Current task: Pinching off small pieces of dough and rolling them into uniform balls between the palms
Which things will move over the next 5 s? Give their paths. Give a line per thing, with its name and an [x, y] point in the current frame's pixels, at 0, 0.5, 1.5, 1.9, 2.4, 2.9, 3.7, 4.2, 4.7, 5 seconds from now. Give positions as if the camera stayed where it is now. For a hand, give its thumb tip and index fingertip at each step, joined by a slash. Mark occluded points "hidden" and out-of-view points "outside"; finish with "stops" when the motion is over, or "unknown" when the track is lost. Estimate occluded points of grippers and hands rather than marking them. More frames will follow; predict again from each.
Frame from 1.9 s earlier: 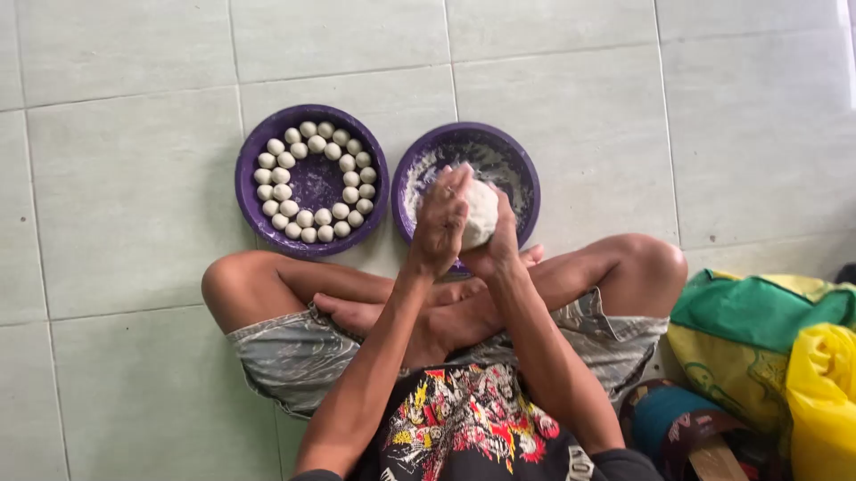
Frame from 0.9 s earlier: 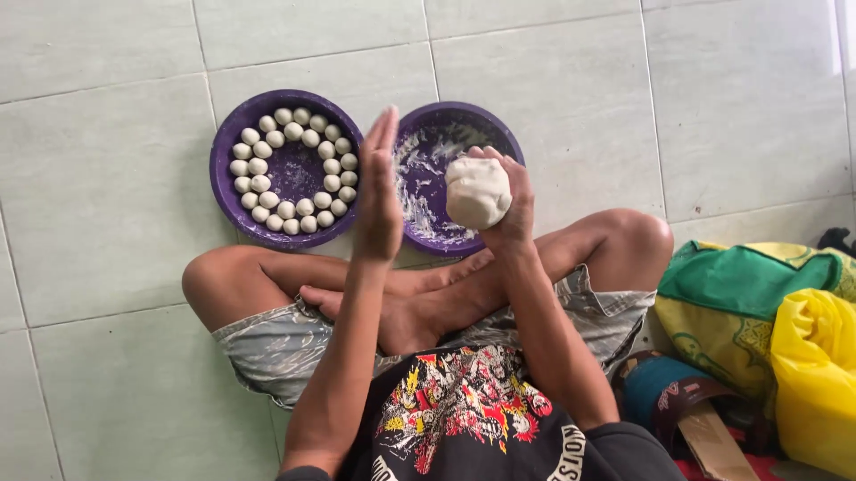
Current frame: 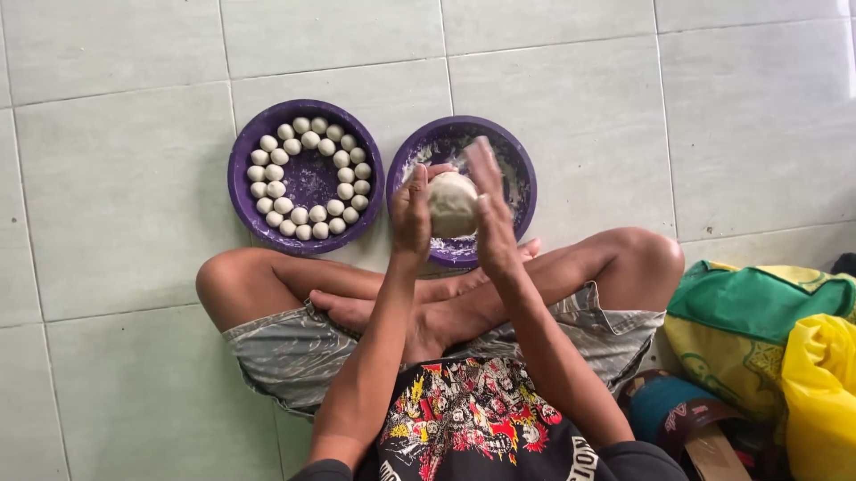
large white dough lump: [452, 204] [479, 197] [451, 208] [461, 189] [435, 193] [443, 176] [433, 191] [455, 184] [437, 184] [436, 187]
left hand: [418, 168]/[454, 166] [378, 147]/[413, 122] [413, 178]/[445, 170] [402, 148]/[422, 132] [363, 129]/[382, 126] [397, 140]/[414, 133] [388, 133]/[414, 145] [462, 178]/[460, 151] [383, 165]/[415, 158] [412, 169]/[418, 147]
right hand: [482, 196]/[466, 147] [512, 163]/[483, 153] [514, 176]/[509, 138] [474, 158]/[472, 146] [415, 163]/[428, 176] [472, 125]/[457, 127] [448, 148]/[454, 152] [502, 132]/[491, 127] [420, 184]/[438, 150] [448, 165]/[442, 149]

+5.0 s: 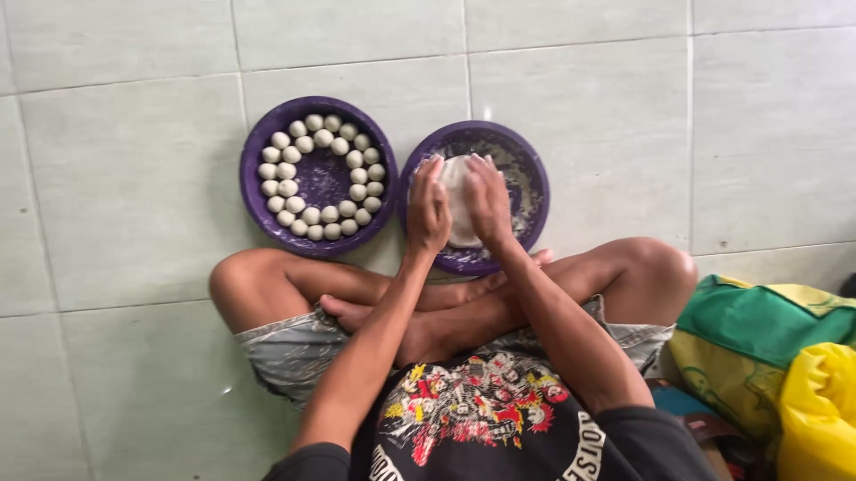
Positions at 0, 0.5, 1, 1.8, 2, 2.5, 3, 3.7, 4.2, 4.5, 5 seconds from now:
large white dough lump: [459, 200] [467, 203] [466, 198] [468, 219] [463, 218] [466, 218] [467, 220] [465, 227] stops
left hand: [436, 184]/[443, 160] [452, 165]/[457, 148] [458, 231]/[459, 177] [462, 241]/[460, 191] [463, 239]/[461, 197] [468, 250]/[464, 195] [471, 230]/[460, 190] [466, 217]/[458, 215] [446, 207]/[456, 188] [451, 215]/[455, 197] [494, 235]/[481, 193]
right hand: [471, 178]/[467, 160] [479, 191]/[480, 164] [473, 211]/[469, 208] [468, 217]/[481, 192] [467, 216]/[467, 214] [475, 212]/[481, 206] [483, 219]/[488, 211] [491, 211]/[496, 198] [503, 215]/[502, 186] [499, 190]/[483, 197] [519, 197]/[477, 181]

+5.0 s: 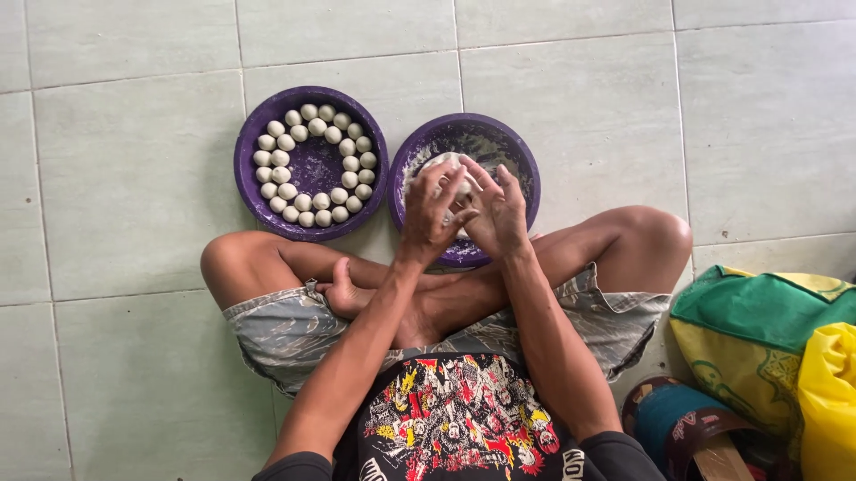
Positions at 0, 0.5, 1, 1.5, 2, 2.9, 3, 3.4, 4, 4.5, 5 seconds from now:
small white dough ball: [469, 197] [460, 196] [450, 195] hidden hidden [452, 221] hidden hidden hidden hidden hidden
left hand: [479, 209]/[465, 168] [426, 166]/[436, 158] [431, 175]/[424, 136] [447, 189]/[445, 143] [428, 183]/[432, 128] [433, 212]/[439, 159] [449, 241]/[458, 178] [441, 237]/[453, 174] [425, 203]/[426, 139] [427, 214]/[426, 160] [409, 181]/[406, 124]
right hand: [502, 169]/[461, 158] [470, 180]/[461, 165] [476, 151]/[472, 122] [459, 165]/[449, 132] [450, 189]/[439, 154] [473, 184]/[468, 131] [479, 169]/[477, 127] [482, 177]/[483, 139] [455, 211]/[442, 176] [461, 201]/[454, 166] [472, 182]/[458, 148]

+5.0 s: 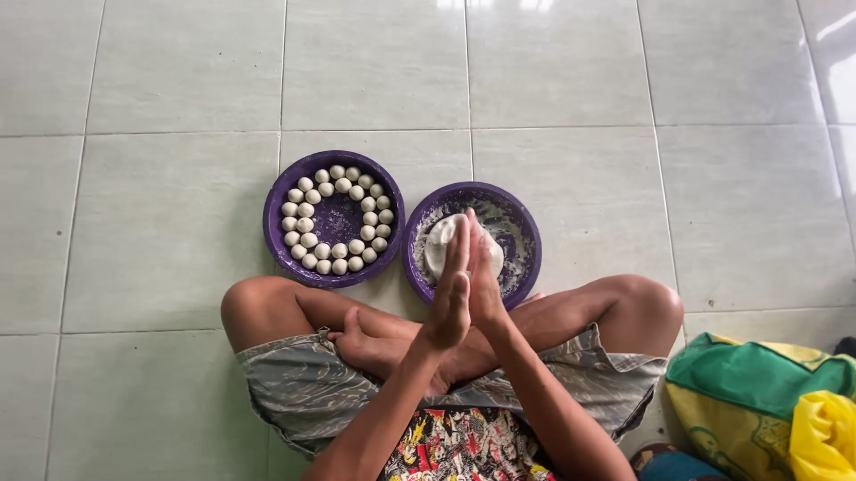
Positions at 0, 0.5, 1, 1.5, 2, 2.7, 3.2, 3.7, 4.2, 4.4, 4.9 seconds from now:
left hand: [430, 237]/[428, 188] [430, 235]/[430, 183] [438, 247]/[436, 205] unknown
right hand: [483, 240]/[470, 210] [453, 268]/[445, 232] [460, 248]/[450, 211] [481, 234]/[479, 192] [482, 234]/[478, 205] [487, 230]/[471, 193] [500, 224]/[484, 190] [469, 255]/[460, 217] [459, 253]/[442, 220] [490, 247]/[476, 198] [492, 229]/[482, 193]

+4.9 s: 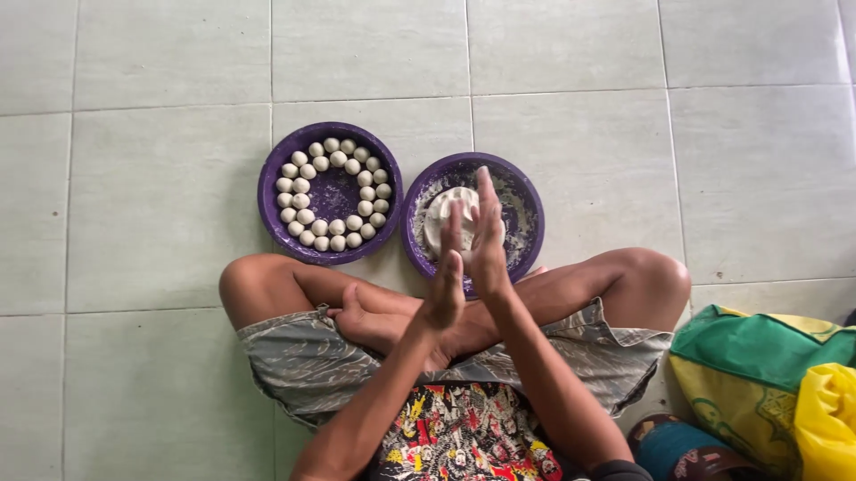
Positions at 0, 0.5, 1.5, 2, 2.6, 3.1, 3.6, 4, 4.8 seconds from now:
left hand: [453, 256]/[460, 204] [447, 247]/[450, 200] [435, 231]/[435, 184] [455, 254]/[457, 196] [453, 243]/[454, 184] [454, 245]/[452, 190] [449, 237]/[450, 187] [441, 227]/[441, 168] [430, 241]/[438, 184]
right hand: [496, 206]/[486, 168] [482, 226]/[474, 191] [445, 230]/[436, 195] [490, 203]/[482, 172] [486, 219]/[466, 179] [496, 206]/[481, 174] [470, 227]/[455, 199] [468, 233]/[452, 203] [479, 220]/[454, 189]

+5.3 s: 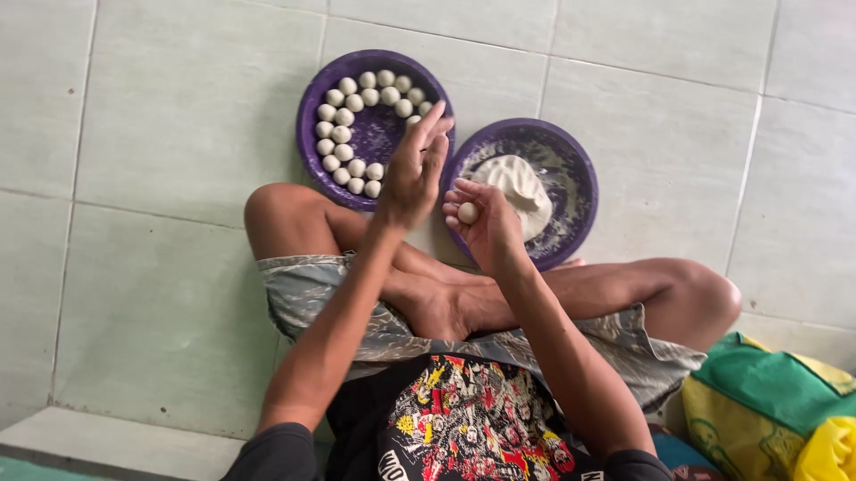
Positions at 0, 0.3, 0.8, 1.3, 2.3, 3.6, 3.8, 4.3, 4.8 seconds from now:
small white dough ball: [467, 212] [399, 154] [354, 147] [357, 148] [364, 149] stops
left hand: [443, 141]/[442, 100] [344, 124]/[348, 117] [332, 125]/[346, 118] [399, 130]/[410, 126] [496, 224]/[506, 186] [496, 227]/[502, 195] [494, 214]/[501, 191] stops
right hand: [475, 186]/[454, 183] [394, 151]/[401, 139] [355, 153]/[351, 134] [433, 149]/[431, 134] [512, 220]/[512, 223] [516, 202]/[510, 187] [508, 221]/[506, 217] [514, 221]/[509, 230] [513, 218]/[514, 216]

